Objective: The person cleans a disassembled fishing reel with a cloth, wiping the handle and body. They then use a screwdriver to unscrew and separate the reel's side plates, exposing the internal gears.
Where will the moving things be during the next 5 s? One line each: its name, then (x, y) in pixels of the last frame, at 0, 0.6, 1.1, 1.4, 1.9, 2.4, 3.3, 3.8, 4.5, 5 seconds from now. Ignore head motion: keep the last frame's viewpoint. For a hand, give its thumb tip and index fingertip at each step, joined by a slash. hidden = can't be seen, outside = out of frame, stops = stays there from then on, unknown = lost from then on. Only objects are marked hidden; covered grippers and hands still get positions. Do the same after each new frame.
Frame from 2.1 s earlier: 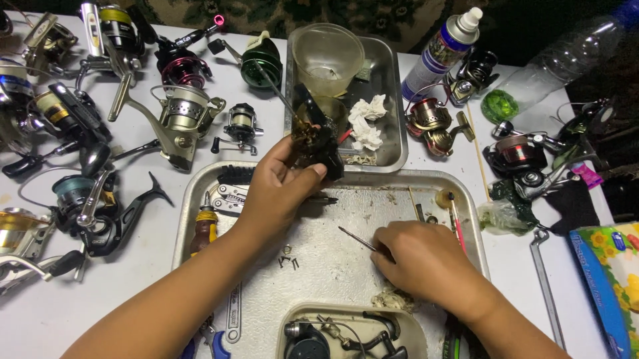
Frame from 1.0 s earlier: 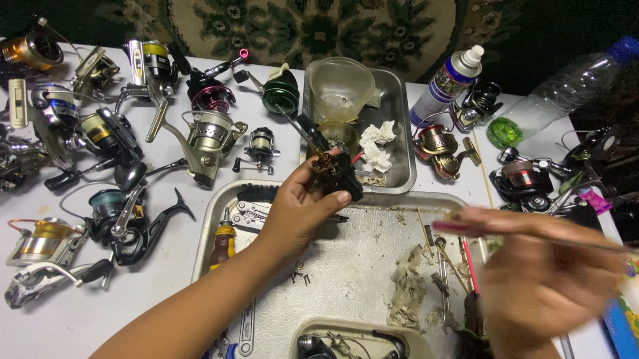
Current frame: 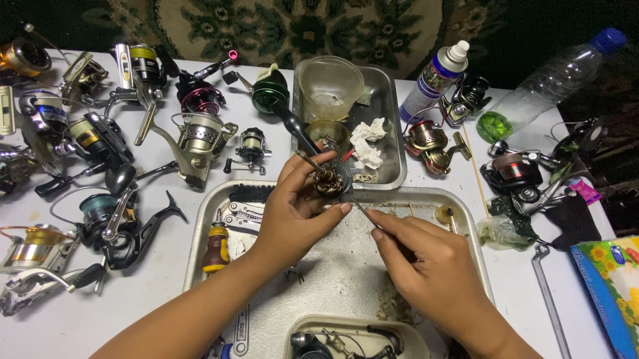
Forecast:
black fishing reel body: (327, 179) (322, 172) (316, 178) (316, 179) (315, 180) (321, 184) (322, 189) (322, 192) (326, 194) (316, 193)
thin red-handled screwdriver: (383, 230) (382, 230) (377, 239) (372, 242) (372, 241) (375, 241) (367, 218) (364, 218) (365, 217) (392, 208)
left hand: (348, 205)/(337, 156) (332, 195)/(323, 147) (307, 180)/(326, 153) (304, 179)/(327, 158) (308, 184)/(325, 158) (311, 189)/(335, 157) (307, 194)/(339, 161) (303, 196)/(340, 164) (308, 200)/(341, 167) (295, 183)/(339, 178)
right hand: (378, 236)/(367, 215) (377, 237)/(368, 213) (374, 246)/(362, 226) (370, 250)/(356, 230) (370, 248)/(359, 227) (370, 245)/(359, 224) (380, 234)/(370, 218) (377, 240)/(370, 219) (378, 235)/(372, 220) (412, 227)/(401, 209)

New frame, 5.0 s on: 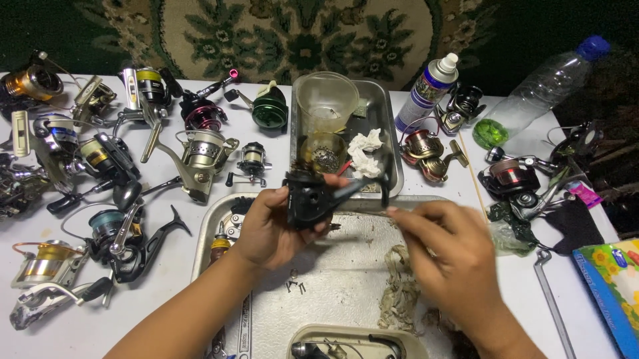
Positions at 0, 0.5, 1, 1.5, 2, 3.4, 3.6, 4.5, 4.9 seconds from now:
black fishing reel body: (312, 199) (326, 232) (324, 232) (325, 232) (326, 233) (335, 210) (337, 207) (319, 198) (307, 191)
black reel side plate: hidden hidden hidden hidden hidden (343, 218) (348, 212) (384, 225) (382, 228)
thin red-handled screwdriver: (384, 211) (383, 227) (373, 226) (374, 226) (362, 225) (369, 233) (370, 230) (441, 236) (434, 236)
left hand: (291, 190)/(333, 184) (309, 207)/(353, 221) (310, 209)/(355, 220) (311, 207)/(350, 222) (314, 205)/(352, 222) (326, 208)/(342, 203) (331, 211)/(348, 203) (298, 193)/(322, 192) (283, 185)/(307, 179)
right hand: (404, 230)/(393, 212) (409, 231)/(391, 223) (399, 230)/(382, 225) (392, 233)/(373, 225) (384, 231)/(368, 223) (325, 249)/(346, 184) (341, 235)/(353, 190) (399, 242)/(384, 198) (397, 242)/(384, 204)

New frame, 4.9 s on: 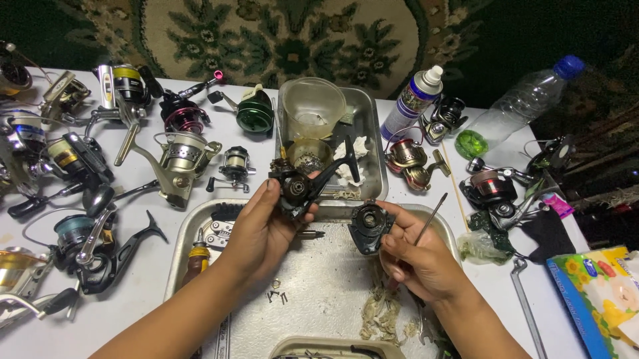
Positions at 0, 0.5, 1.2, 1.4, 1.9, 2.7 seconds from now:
black reel side plate: (370, 227) (363, 231) (360, 235) stops
thin red-handled screwdriver: (419, 235) (414, 234) (408, 236) stops
left hand: (274, 183)/(297, 179) (276, 182)/(295, 183) (282, 185)/(299, 187) (284, 187)/(301, 187) (284, 189)/(302, 181) (287, 195)/(305, 183)
right hand: (385, 240)/(372, 205) (376, 243)/(366, 207) (369, 247)/(358, 213) (368, 247)/(358, 213) stops

